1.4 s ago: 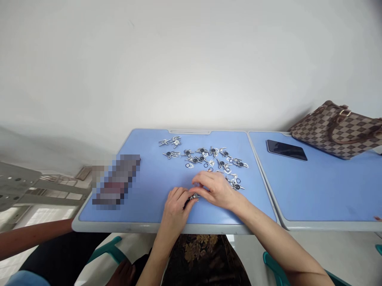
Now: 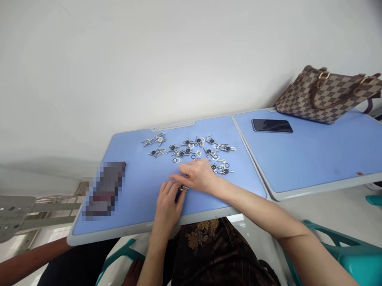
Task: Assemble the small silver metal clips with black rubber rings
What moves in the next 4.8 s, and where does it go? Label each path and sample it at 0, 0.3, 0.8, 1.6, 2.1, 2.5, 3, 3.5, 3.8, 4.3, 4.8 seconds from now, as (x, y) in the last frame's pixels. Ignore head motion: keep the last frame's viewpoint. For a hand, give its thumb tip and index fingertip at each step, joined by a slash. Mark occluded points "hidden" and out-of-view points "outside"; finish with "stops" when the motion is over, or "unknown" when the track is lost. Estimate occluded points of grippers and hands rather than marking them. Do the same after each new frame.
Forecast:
silver metal clip with black ring: (183, 188) (183, 188) (183, 188) (183, 187) (181, 189) (175, 191) (179, 190) (181, 188) stops
small thin screwdriver: hidden hidden hidden (186, 173) (193, 169) (194, 183) (197, 196) (198, 195) (206, 196) hidden hidden
left hand: (184, 188)/(186, 186) (183, 188)/(185, 186) (185, 188)/(185, 188) (184, 189)/(186, 187) (179, 191)/(180, 187) (173, 193)/(174, 189) (177, 193)/(179, 187) (180, 190)/(182, 185) stops
right hand: (169, 175)/(188, 178) (169, 180)/(174, 180) (180, 177)/(178, 183) (178, 167)/(188, 170) (187, 159)/(194, 165) (179, 177)/(188, 182) (177, 190)/(186, 196) (183, 190)/(188, 195) (191, 193)/(198, 196) (190, 188)/(190, 191) (190, 189)/(189, 191)

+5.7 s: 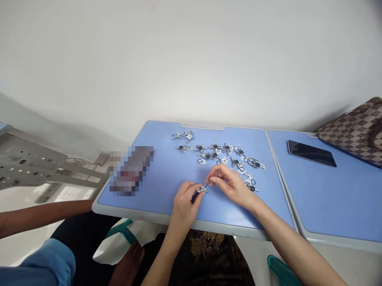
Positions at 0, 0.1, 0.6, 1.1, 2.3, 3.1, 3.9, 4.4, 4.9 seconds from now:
right hand: (211, 178)/(210, 178) (210, 178)/(209, 179) (207, 181)/(204, 181) (204, 184)/(199, 177) (206, 178)/(203, 174) (202, 181)/(203, 179) (207, 180)/(196, 174) (202, 182)/(203, 179) (205, 178)/(206, 176)

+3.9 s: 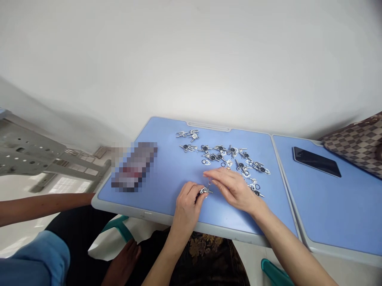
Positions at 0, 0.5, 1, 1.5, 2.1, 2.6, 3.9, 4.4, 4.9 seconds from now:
small thin screwdriver: (209, 183) (210, 184) (210, 183) (220, 172) (236, 161) hidden hidden hidden (227, 182)
left hand: (205, 191)/(207, 191) (205, 191)/(206, 192) (204, 192)/(206, 191) (204, 192)/(205, 191) (196, 192)/(199, 190) (203, 193)/(217, 192) (211, 182)/(211, 188) (210, 179)/(210, 187) (209, 196)/(211, 195)
right hand: (215, 182)/(203, 176) (209, 184)/(210, 181) (212, 180)/(212, 178) (228, 166)/(226, 167) (223, 168)/(220, 170) (225, 171)/(222, 172) (214, 183)/(212, 183) (215, 181)/(212, 184) (220, 184)/(218, 186)

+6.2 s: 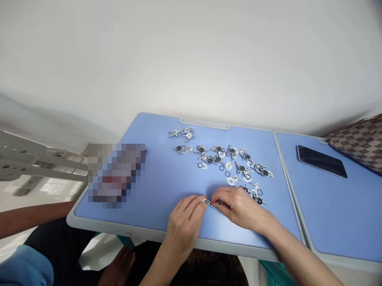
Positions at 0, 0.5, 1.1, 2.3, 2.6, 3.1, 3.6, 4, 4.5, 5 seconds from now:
small thin screwdriver: (220, 203) (216, 207) hidden (218, 212) (216, 215) (216, 216) (217, 203) (221, 200) (227, 195) (215, 202)
left hand: (202, 207)/(208, 207) (201, 205)/(207, 200) (203, 205)/(209, 200) (202, 207)/(208, 205) stops
right hand: (217, 202)/(213, 207) (217, 204)/(213, 209) (221, 203)/(214, 208) (219, 203)/(206, 206) (217, 207)/(208, 206) (218, 206)/(208, 209) (214, 206)/(210, 202) (214, 205)/(214, 204) (225, 194)/(216, 190) (219, 200)/(211, 196)

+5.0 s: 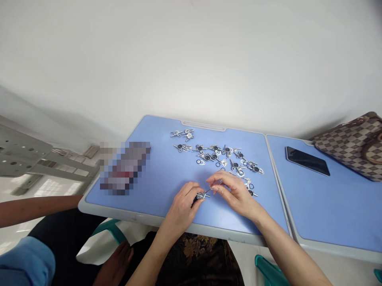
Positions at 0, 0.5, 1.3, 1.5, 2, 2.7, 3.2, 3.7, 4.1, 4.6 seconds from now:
right hand: (213, 186)/(207, 183) (206, 191)/(197, 182) (208, 184)/(198, 178) (207, 180)/(202, 175) (206, 186)/(194, 179) (206, 182)/(198, 176) (203, 183)/(204, 181) (204, 185)/(198, 177) (207, 178)/(205, 179) (202, 186)/(202, 182)

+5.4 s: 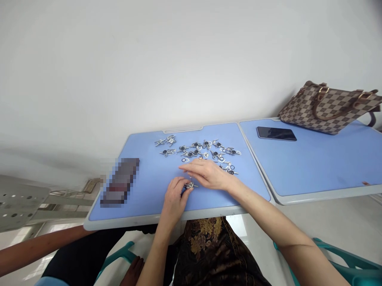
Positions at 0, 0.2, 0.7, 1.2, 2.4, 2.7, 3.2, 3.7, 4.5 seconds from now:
right hand: (188, 174)/(179, 169) (185, 174)/(179, 171) (182, 172)/(179, 166) (172, 170)/(170, 164) (182, 178)/(180, 178) (184, 173)/(187, 175) (187, 175)/(180, 173) (184, 177)/(180, 173) (185, 175)/(184, 172)

